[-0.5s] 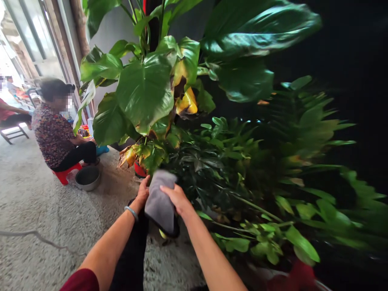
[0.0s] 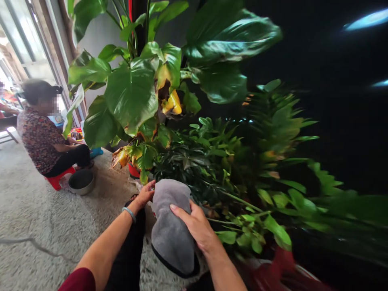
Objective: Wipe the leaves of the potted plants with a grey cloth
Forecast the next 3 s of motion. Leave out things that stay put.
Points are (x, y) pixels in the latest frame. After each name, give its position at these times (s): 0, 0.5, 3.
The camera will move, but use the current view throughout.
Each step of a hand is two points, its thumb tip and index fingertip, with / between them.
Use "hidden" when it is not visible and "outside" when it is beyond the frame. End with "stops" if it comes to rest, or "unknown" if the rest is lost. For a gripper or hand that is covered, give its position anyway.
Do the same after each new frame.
grey cloth: (173, 226) (179, 225) (220, 261)
right hand: (172, 202)/(173, 197) (182, 205)/(182, 200) (225, 241)/(222, 231)

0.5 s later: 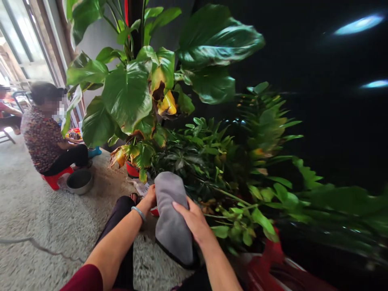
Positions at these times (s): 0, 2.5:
grey cloth: (173, 218) (211, 250)
right hand: (176, 199)/(176, 195) (215, 231)/(213, 222)

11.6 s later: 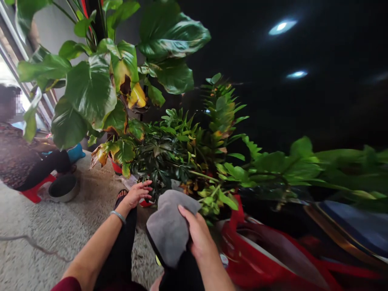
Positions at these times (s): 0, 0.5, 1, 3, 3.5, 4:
grey cloth: (170, 226) (156, 229) (154, 224) (143, 213) (144, 207) (144, 194)
left hand: (149, 193)/(151, 184) (149, 191)/(149, 185) (146, 190)/(147, 184) (132, 171)/(140, 173) unknown
right hand: (180, 201)/(180, 201) (164, 199)/(164, 199) (161, 198)/(161, 198) (143, 199)/(144, 194) (144, 195)/(146, 192) (145, 186)/(145, 185)

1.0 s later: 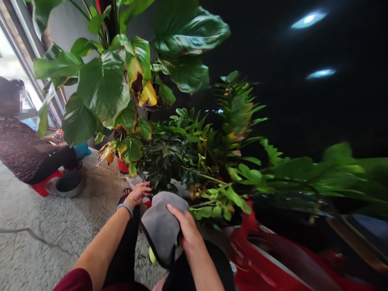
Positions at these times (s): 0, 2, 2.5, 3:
grey cloth: (162, 226) (151, 213) (152, 208) (152, 194)
left hand: (153, 190)/(154, 184) (139, 170)/(147, 172) unknown
right hand: (170, 200)/(170, 200) (151, 200)/(152, 194) (152, 196)/(154, 192) (153, 186)/(153, 186)

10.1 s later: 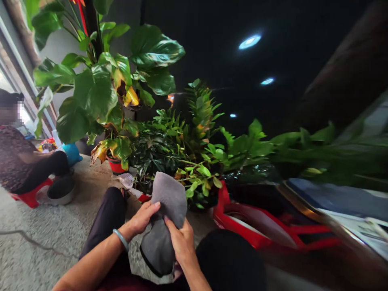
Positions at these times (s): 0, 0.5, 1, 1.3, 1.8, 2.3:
grey cloth: (164, 222) (220, 200) (215, 221) (213, 233) (191, 229) (210, 200)
right hand: (167, 216)/(168, 214) (237, 191)/(229, 188) unknown

